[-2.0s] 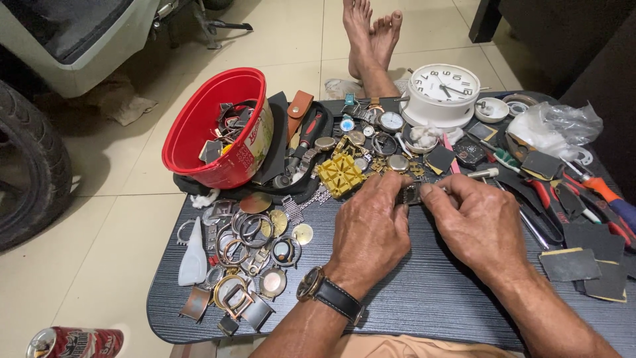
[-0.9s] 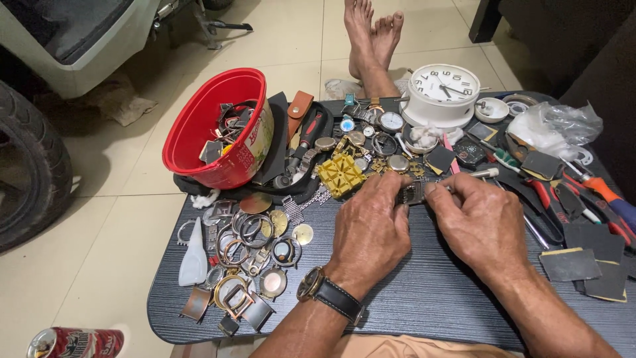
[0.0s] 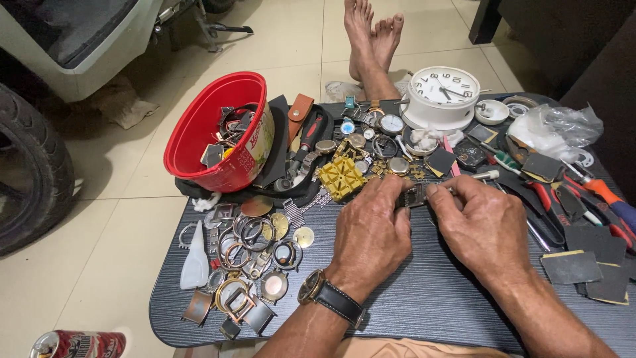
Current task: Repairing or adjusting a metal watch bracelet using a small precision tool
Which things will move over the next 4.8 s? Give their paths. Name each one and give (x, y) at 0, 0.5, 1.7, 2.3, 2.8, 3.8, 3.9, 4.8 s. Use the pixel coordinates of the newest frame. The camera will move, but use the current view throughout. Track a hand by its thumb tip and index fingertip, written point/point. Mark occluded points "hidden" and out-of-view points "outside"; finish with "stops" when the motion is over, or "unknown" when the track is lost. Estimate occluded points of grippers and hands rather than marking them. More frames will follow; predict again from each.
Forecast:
right hand: (436, 192)/(442, 197) (444, 189)/(449, 196) (431, 195)/(438, 204) (434, 196)/(440, 202) (424, 197)/(430, 208) (435, 195)/(442, 205) stops

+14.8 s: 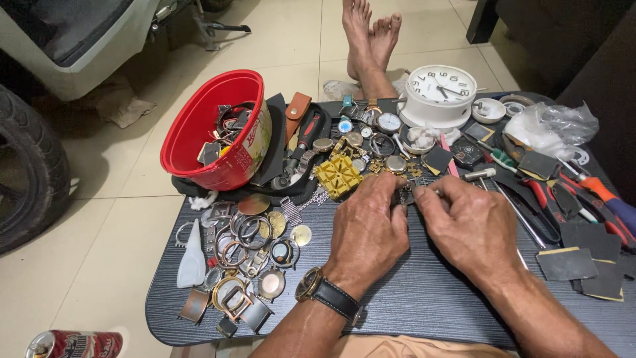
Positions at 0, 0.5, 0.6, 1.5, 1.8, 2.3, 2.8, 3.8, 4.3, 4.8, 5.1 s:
small gray sandpaper piece: (413, 187) (422, 185) (423, 183) (426, 184) (428, 184) (417, 187) (417, 187) (416, 187) (418, 187) (427, 187) (419, 190)
right hand: (423, 193)/(427, 201) (428, 191)/(436, 200) (431, 188)/(438, 194) (431, 190)/(440, 196) (435, 189)/(444, 198) (425, 194)/(433, 205) (426, 192)/(436, 202) (426, 193)/(434, 207) (426, 191)/(435, 203) (436, 189)/(444, 199) (427, 192)/(435, 202)

